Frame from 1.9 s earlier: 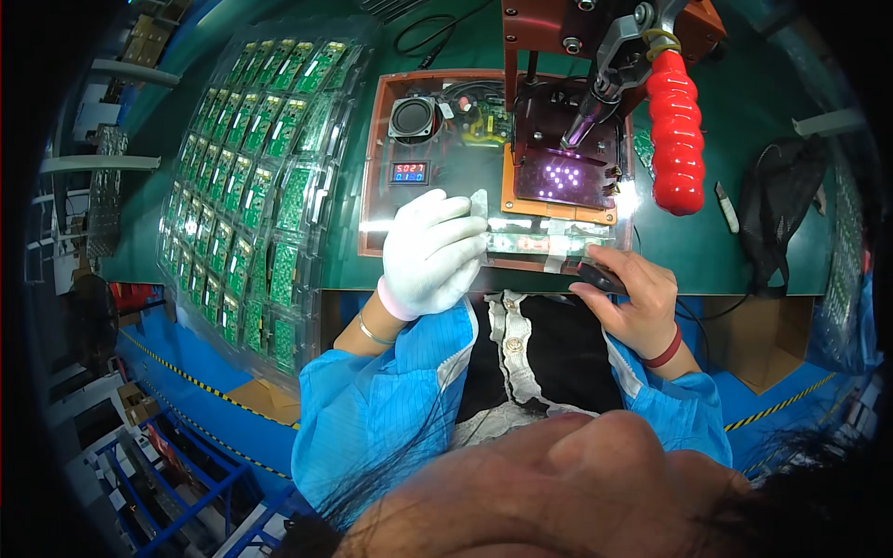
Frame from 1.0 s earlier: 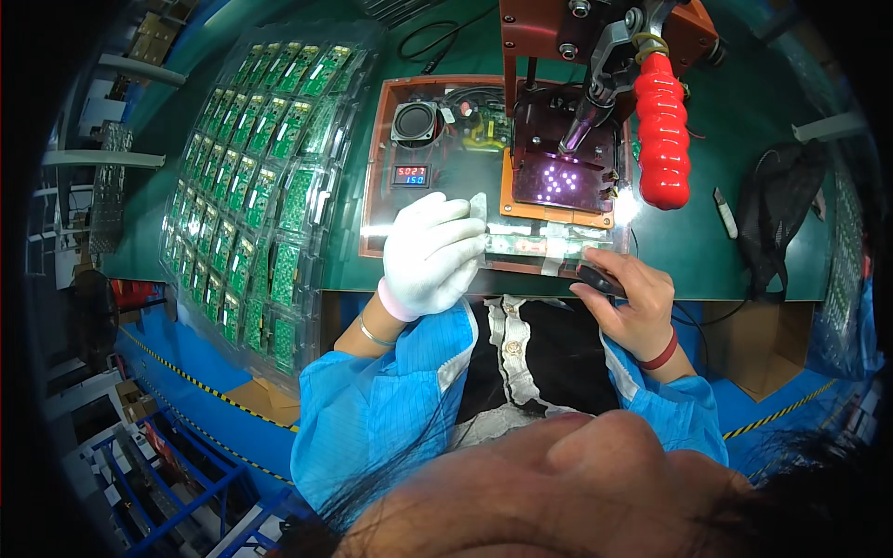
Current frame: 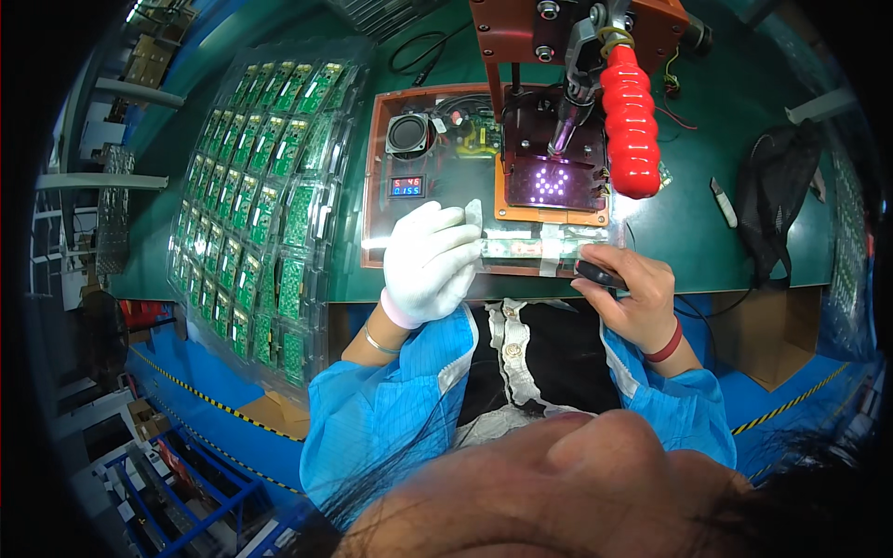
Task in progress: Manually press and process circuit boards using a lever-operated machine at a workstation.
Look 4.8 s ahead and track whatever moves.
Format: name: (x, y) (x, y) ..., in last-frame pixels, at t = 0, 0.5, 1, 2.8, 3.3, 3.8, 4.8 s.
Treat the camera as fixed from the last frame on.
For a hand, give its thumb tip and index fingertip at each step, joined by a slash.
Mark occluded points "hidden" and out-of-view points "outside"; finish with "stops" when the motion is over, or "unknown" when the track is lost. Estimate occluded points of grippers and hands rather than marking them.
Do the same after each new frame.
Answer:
black corded handheld controller: (600, 275) (610, 270) (669, 232) (668, 224) (665, 223) (665, 224) (675, 228)
left hand: (475, 265)/(483, 250) (477, 255)/(480, 245) (471, 253)/(474, 250) (452, 255)/(459, 241) stops
right hand: (581, 284)/(587, 251) (588, 281)/(594, 247) (691, 221)/(651, 199) (685, 213)/(662, 181) (670, 219)/(654, 181) (671, 219)/(654, 179) (688, 217)/(665, 187)

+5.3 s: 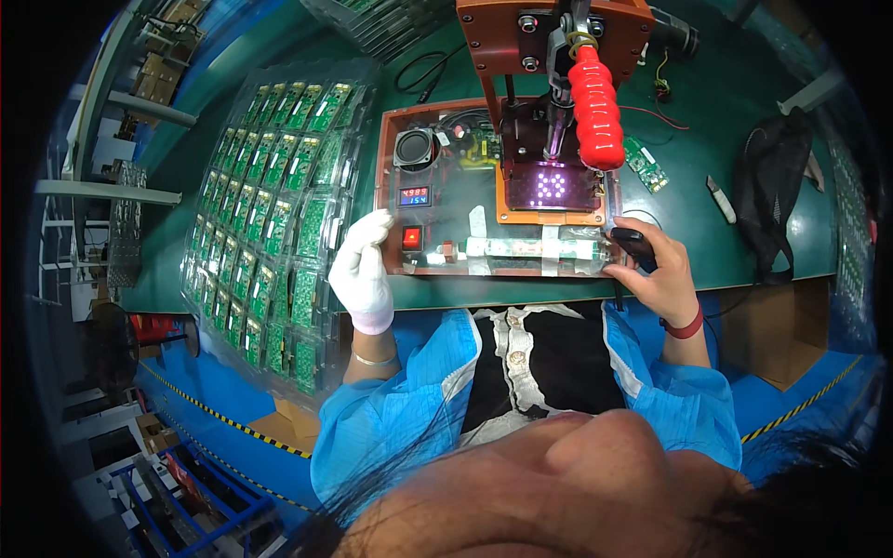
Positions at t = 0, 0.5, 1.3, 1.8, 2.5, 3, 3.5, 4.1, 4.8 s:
black corded handheld controller: (635, 247) (641, 249) (761, 205) hidden hidden hidden hidden hidden hidden
green circuit board: hidden hidden hidden (485, 331) (562, 296) (448, 256) (264, 322) (227, 350) (199, 293)
left hand: (378, 244)/(388, 226) (379, 247)/(387, 230) (396, 243)/(382, 202) (389, 249)/(374, 211) (551, 230)/(550, 198) (398, 234)/(402, 211) (274, 327)/(264, 313) (228, 362)/(221, 348) (192, 306)/(191, 290)
right hand: (614, 270)/(618, 227) (610, 268)/(617, 233) (718, 189)/(747, 157) (471, 347)/(419, 314) unknown

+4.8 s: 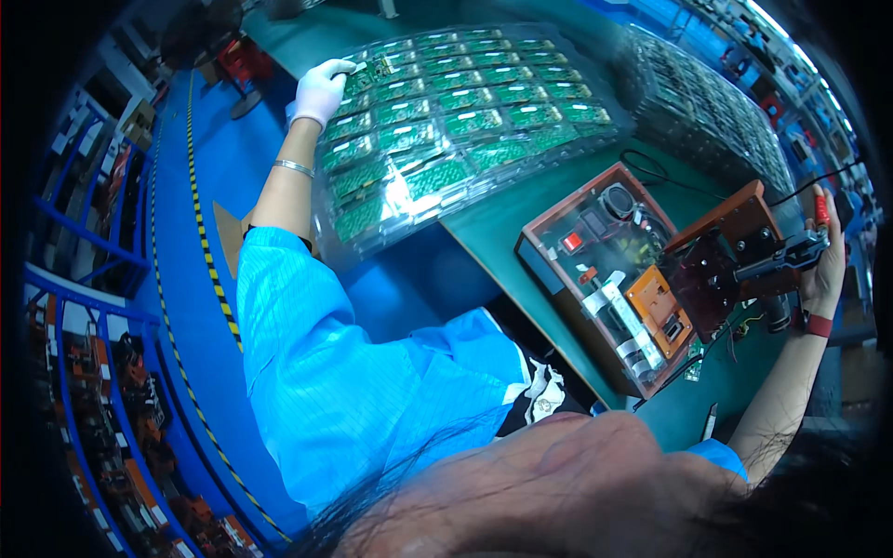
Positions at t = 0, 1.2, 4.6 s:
green circuit board: (366, 75) (527, 35) hidden
left hand: (338, 75)/(352, 66) (517, 32)/(521, 31) unknown
right hand: (831, 212)/(822, 190) (850, 274)/(843, 252) (795, 291)/(800, 279)

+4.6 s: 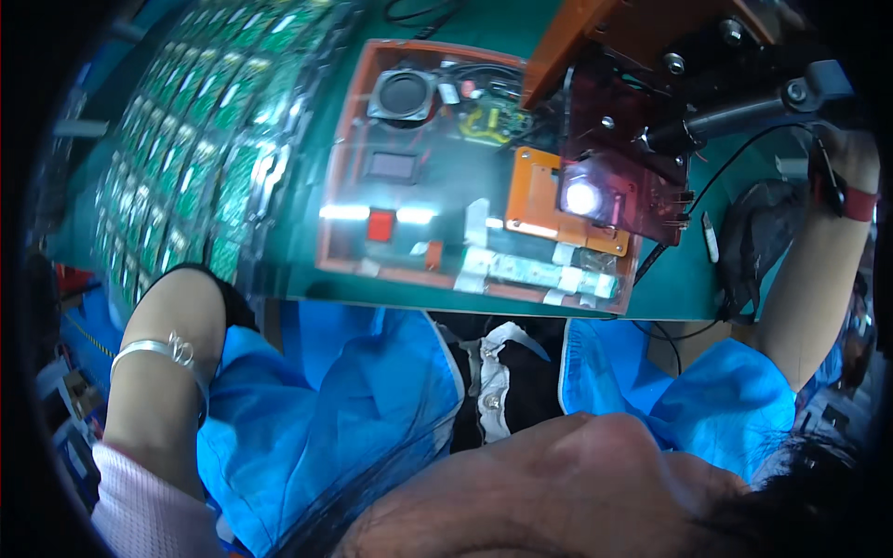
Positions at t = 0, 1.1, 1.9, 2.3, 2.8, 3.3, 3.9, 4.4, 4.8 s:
black corded handheld controller: hidden hidden (267, 111) (289, 89) (299, 73) (271, 9) outside outside outside
clear plastic tray of circuit boards: (209, 146) (209, 146) (214, 128) (205, 153) (174, 148) (151, 135) (160, 21) outside outside

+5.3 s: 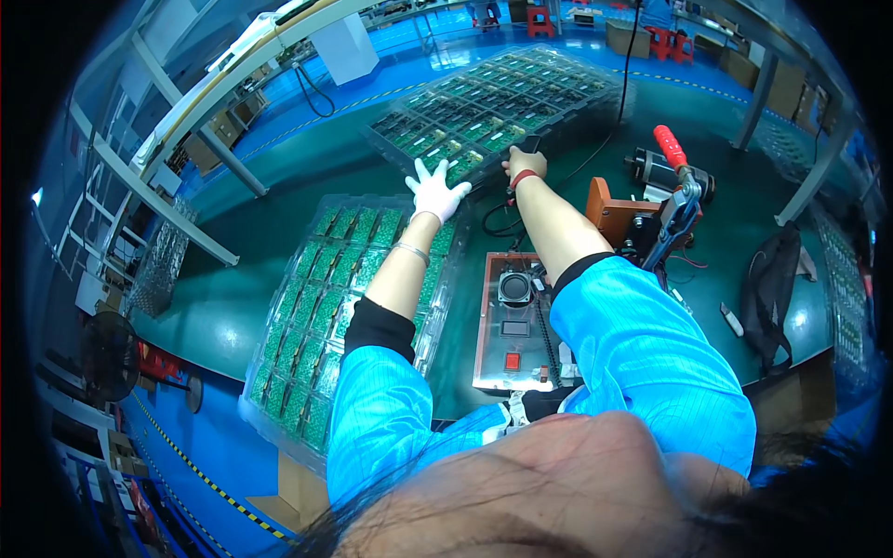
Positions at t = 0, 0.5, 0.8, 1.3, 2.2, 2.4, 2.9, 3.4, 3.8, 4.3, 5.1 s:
black corded handheld controller: (527, 146) (502, 148) (537, 269) (755, 360) (761, 336) (781, 307) (722, 115) (659, 85) (663, 87) (685, 100) (676, 109)
clear plastic tray of circuit boards: (477, 113) (486, 96) (499, 91) stops
green circuit board: hidden hidden hidden hidden hidden hidden hidden hidden hidden (386, 383) (413, 350)
left hand: (464, 188)/(435, 164) (468, 159)/(454, 154) (472, 153)/(461, 145) (475, 153)/(464, 139) (468, 160)/(460, 139) (452, 173)/(444, 148) (335, 354)/(321, 332) (333, 491)/(315, 478) (362, 429)/(348, 412) (385, 387)/(372, 370) (410, 350)/(391, 316)
right hand: (512, 148)/(522, 156) (485, 158)/(496, 155) (510, 270)/(502, 238) (742, 370)/(736, 330) (761, 345)/(745, 302) (775, 316)/(758, 272) (707, 124)/(694, 93) (646, 97)/(615, 89) (655, 100)/(623, 95) (677, 115)/(650, 107) (669, 117)/(638, 109)

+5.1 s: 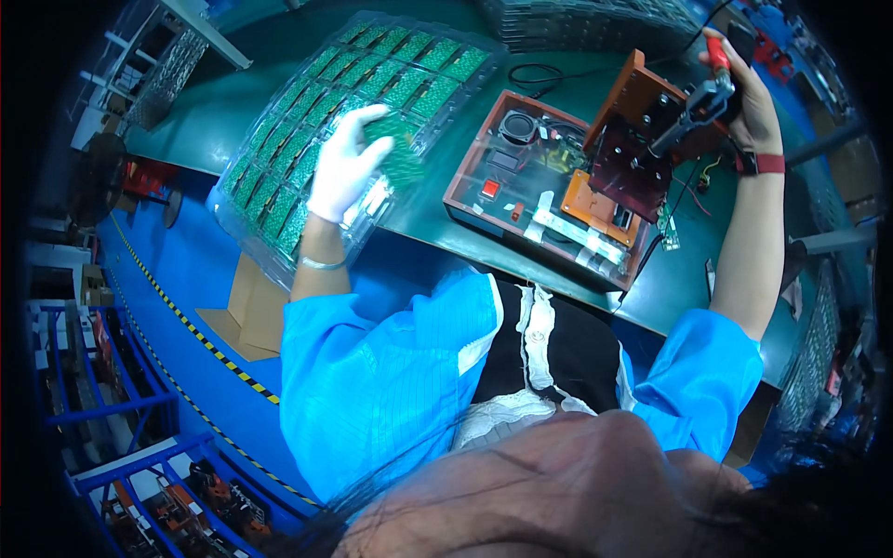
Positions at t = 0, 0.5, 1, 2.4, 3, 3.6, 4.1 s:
black corded handheld controller: (738, 50) (723, 81) (744, 130) (744, 131) (670, 225) (679, 262) (646, 274)
red-handled press lever: (717, 54) (717, 54) hidden hidden (684, 162) (673, 173) (673, 173)
green circuit board: (396, 151) (524, 173) (541, 176) (625, 228) hidden hidden hidden
left hand: (393, 149)/(386, 113) (507, 170)/(518, 147) (515, 181)/(532, 167) (599, 249)/(613, 222) (489, 181)/(508, 157) (487, 171)/(503, 143) (487, 168)/(500, 146)
right hand: (729, 50)/(701, 31) (700, 41)/(686, 34) (751, 118)/(738, 112) (760, 88)/(745, 80) (656, 188)/(665, 165) (651, 258)/(664, 232) (622, 280)/(638, 249)

